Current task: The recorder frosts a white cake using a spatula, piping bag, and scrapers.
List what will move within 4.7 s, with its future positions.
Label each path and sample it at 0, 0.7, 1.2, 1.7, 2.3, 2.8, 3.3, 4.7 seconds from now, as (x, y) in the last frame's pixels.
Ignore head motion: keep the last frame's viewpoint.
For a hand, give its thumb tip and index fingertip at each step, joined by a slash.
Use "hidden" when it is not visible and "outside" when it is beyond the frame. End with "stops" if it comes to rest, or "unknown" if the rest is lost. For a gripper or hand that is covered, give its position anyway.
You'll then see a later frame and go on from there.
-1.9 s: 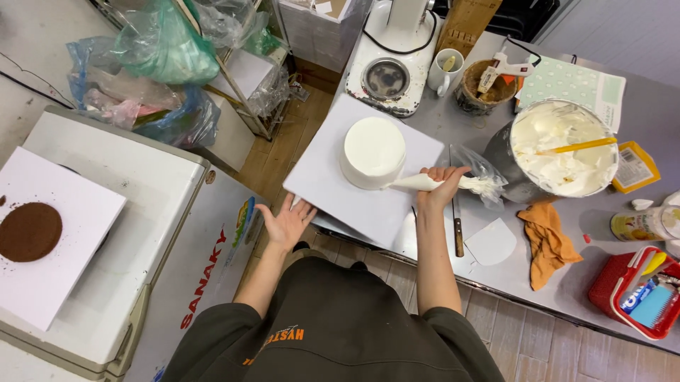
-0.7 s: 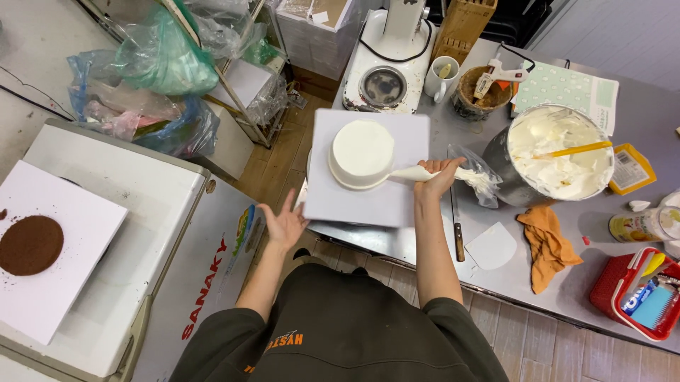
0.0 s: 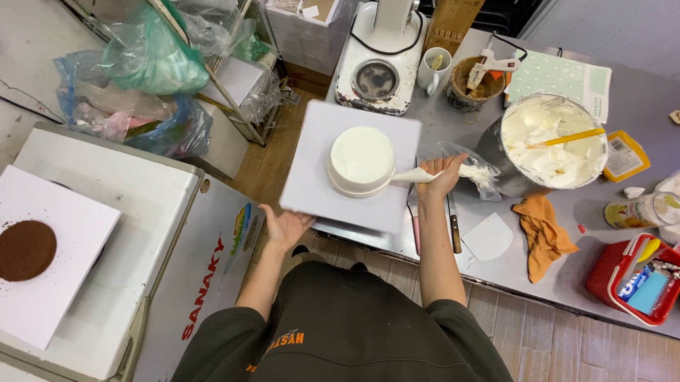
piping bag of white cream: (446, 172) (441, 162) (451, 165) (444, 160) (451, 157) (452, 155) (471, 174) (454, 152)
left hand: (257, 204)/(296, 200) (253, 202)/(291, 187) (245, 202)/(286, 188) (245, 197)/(289, 179) (253, 203)/(299, 192) (261, 204)/(305, 197) (257, 200)/(304, 190) (269, 198)/(308, 194)
right hand: (471, 155)/(449, 174) (466, 143)/(445, 164) (478, 146)/(455, 166) (466, 140)/(445, 161) (475, 137)/(453, 157) (472, 135)/(450, 157) (437, 170)/(457, 165) (482, 248)/(500, 260)

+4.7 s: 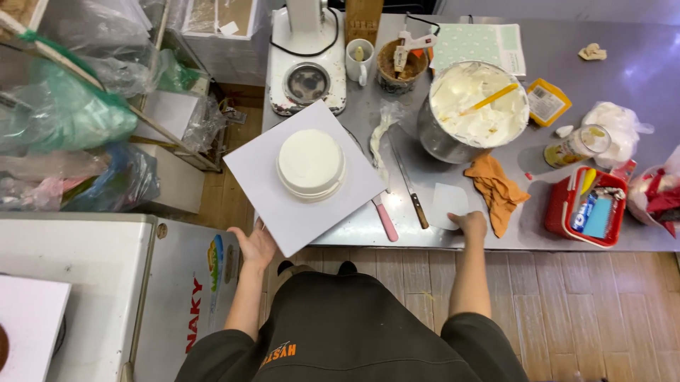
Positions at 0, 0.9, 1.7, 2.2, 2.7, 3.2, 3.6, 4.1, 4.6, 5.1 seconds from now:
white plastic scraper: (449, 205) (344, 166) (340, 179) (343, 183) (335, 186) (345, 166) (341, 178) (333, 178) (334, 188) (337, 181)
left hand: (225, 229)/(267, 213) (234, 239)/(274, 214) (267, 229)/(307, 221) (265, 231)/(305, 227) (262, 236)/(299, 227) (251, 232)/(295, 222) (269, 229)/(309, 221) (261, 228)/(304, 217) (240, 230)/(282, 214) (224, 236)/(260, 211)
right hand: (447, 217)/(467, 224) (351, 185)/(351, 166) (346, 206)/(346, 185) (349, 210)/(350, 190) (341, 217)/(342, 197) (362, 190)/(354, 170) (356, 205)/(349, 183) (347, 205)/(340, 183) (349, 216)/(342, 196) (349, 209)/(343, 187)

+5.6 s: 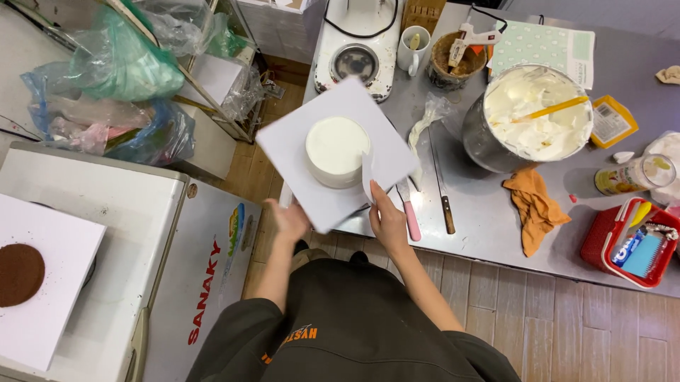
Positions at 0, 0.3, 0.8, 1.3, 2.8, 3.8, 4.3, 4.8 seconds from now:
white plastic scraper: (368, 175) (376, 173) (396, 168) (372, 156) (373, 166) (395, 162) (391, 148) (389, 150)
left hand: (259, 200)/(295, 183) (270, 202)/(304, 191) (260, 212)/(299, 197) (281, 210)/(325, 204) (279, 213)/(322, 205) (277, 211)/(316, 202) (291, 208)/(321, 203) (280, 211)/(313, 202)
right hand: (376, 204)/(373, 181) (382, 203)/(381, 181) (409, 178)/(417, 162) (380, 162)/(380, 142) (388, 170)/(386, 153) (410, 163)/(411, 146) (406, 155)/(408, 134) (401, 157)/(403, 137)

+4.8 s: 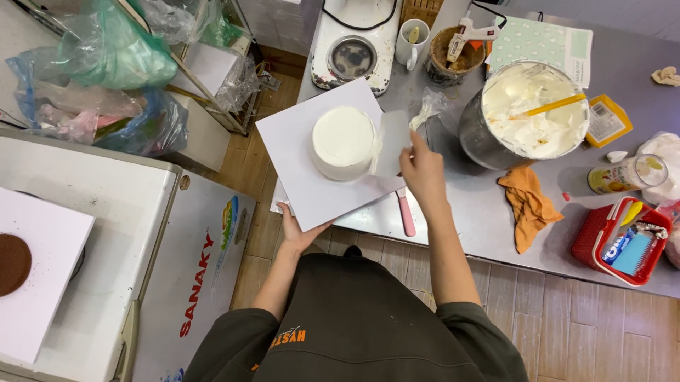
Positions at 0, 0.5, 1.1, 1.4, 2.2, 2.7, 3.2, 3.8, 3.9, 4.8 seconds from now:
white plastic scraper: (391, 143) (385, 150) (385, 147) (405, 121) (388, 149) (366, 150) (371, 152) (365, 156) (362, 157) (373, 156)
left hand: (277, 203)/(310, 194) (282, 202)/(330, 202) (287, 201)/(325, 198) (258, 196)/(295, 184) (268, 197)/(308, 194) (280, 202)/(329, 198) (293, 193)/(330, 192) (253, 193)/(292, 178) (273, 194)/(307, 184) (283, 194)/(315, 187)
right hand: (403, 151)/(405, 130) (395, 156)/(397, 137) (399, 152)/(399, 133) (414, 144)/(425, 123) (386, 175)/(390, 154) (381, 179)/(373, 158) (380, 184)/(377, 161) (373, 186)/(372, 164) (370, 188)/(370, 166) (379, 192)/(377, 169)

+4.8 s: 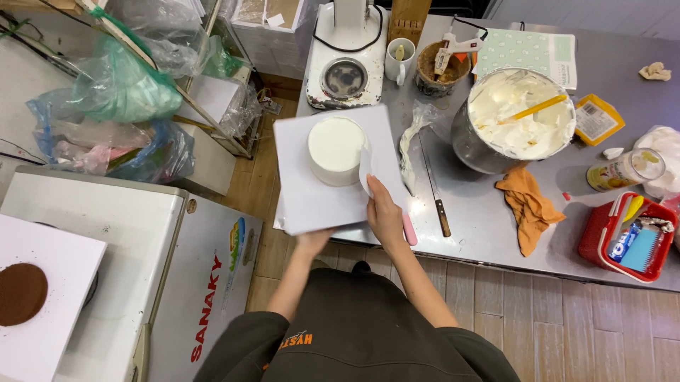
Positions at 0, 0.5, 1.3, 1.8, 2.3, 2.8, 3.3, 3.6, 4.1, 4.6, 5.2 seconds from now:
white plastic scraper: (365, 167) (354, 181) (480, 207) stops
long wooden-handled spatula: (436, 189) (436, 189) (436, 189) (431, 175) (437, 187) (175, 145) (1, 188) (93, 192) (260, 177) (239, 163) (244, 157)
left hand: (283, 209)/(314, 201) (292, 212)/(333, 213) (278, 214)/(311, 202) (279, 212)/(315, 198) (309, 217)/(332, 222) (322, 204)/(323, 205) (172, 143)/(175, 157) (124, 136)/(154, 149) (287, 190)/(292, 186) (274, 189)/(300, 197) (266, 187)/(299, 196)
right hand: (373, 200)/(369, 177) (364, 208)/(360, 186) (481, 217)/(495, 210) (435, 209)/(436, 193) (441, 231)/(438, 226) (323, 215)/(325, 214) (253, 222)/(261, 221) (297, 233)/(294, 206) (378, 231)/(383, 213) (365, 227)/(371, 207) (366, 222)/(371, 203)

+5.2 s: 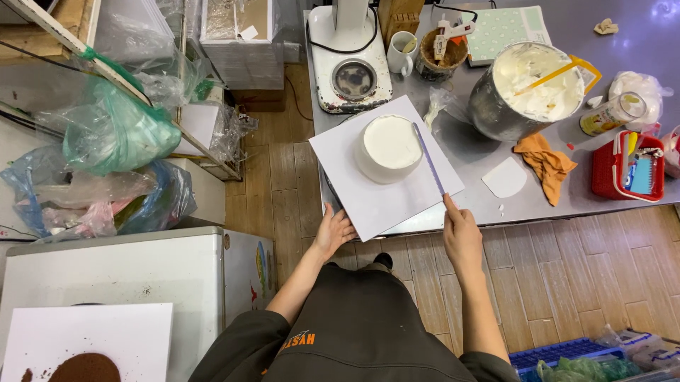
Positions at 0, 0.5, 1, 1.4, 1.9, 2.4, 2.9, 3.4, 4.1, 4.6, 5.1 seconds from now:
long wooden-handled spatula: (433, 170) (438, 156) (425, 163) (409, 174) (404, 178) (403, 175) (403, 173) (412, 163) (409, 167) (409, 172) (410, 174)
left hand: (327, 203)/(350, 206) (309, 197)/(335, 199) (297, 202)/(328, 199) (294, 200)/(329, 197) (295, 205)/(330, 201) (286, 197)/(323, 189) (294, 200)/(331, 195) (285, 199)/(321, 187) (285, 199)/(321, 192) (281, 197)/(318, 186) (291, 197)/(327, 193)
right hand: (447, 214)/(446, 195) (453, 198)/(451, 179) (445, 205)/(439, 186) (439, 210)/(434, 192) (435, 215)/(429, 197) (434, 214)/(428, 196) (434, 207)/(426, 190) (440, 201)/(435, 183) (434, 203)/(427, 186) (438, 204)/(429, 188) (438, 212)/(430, 195)

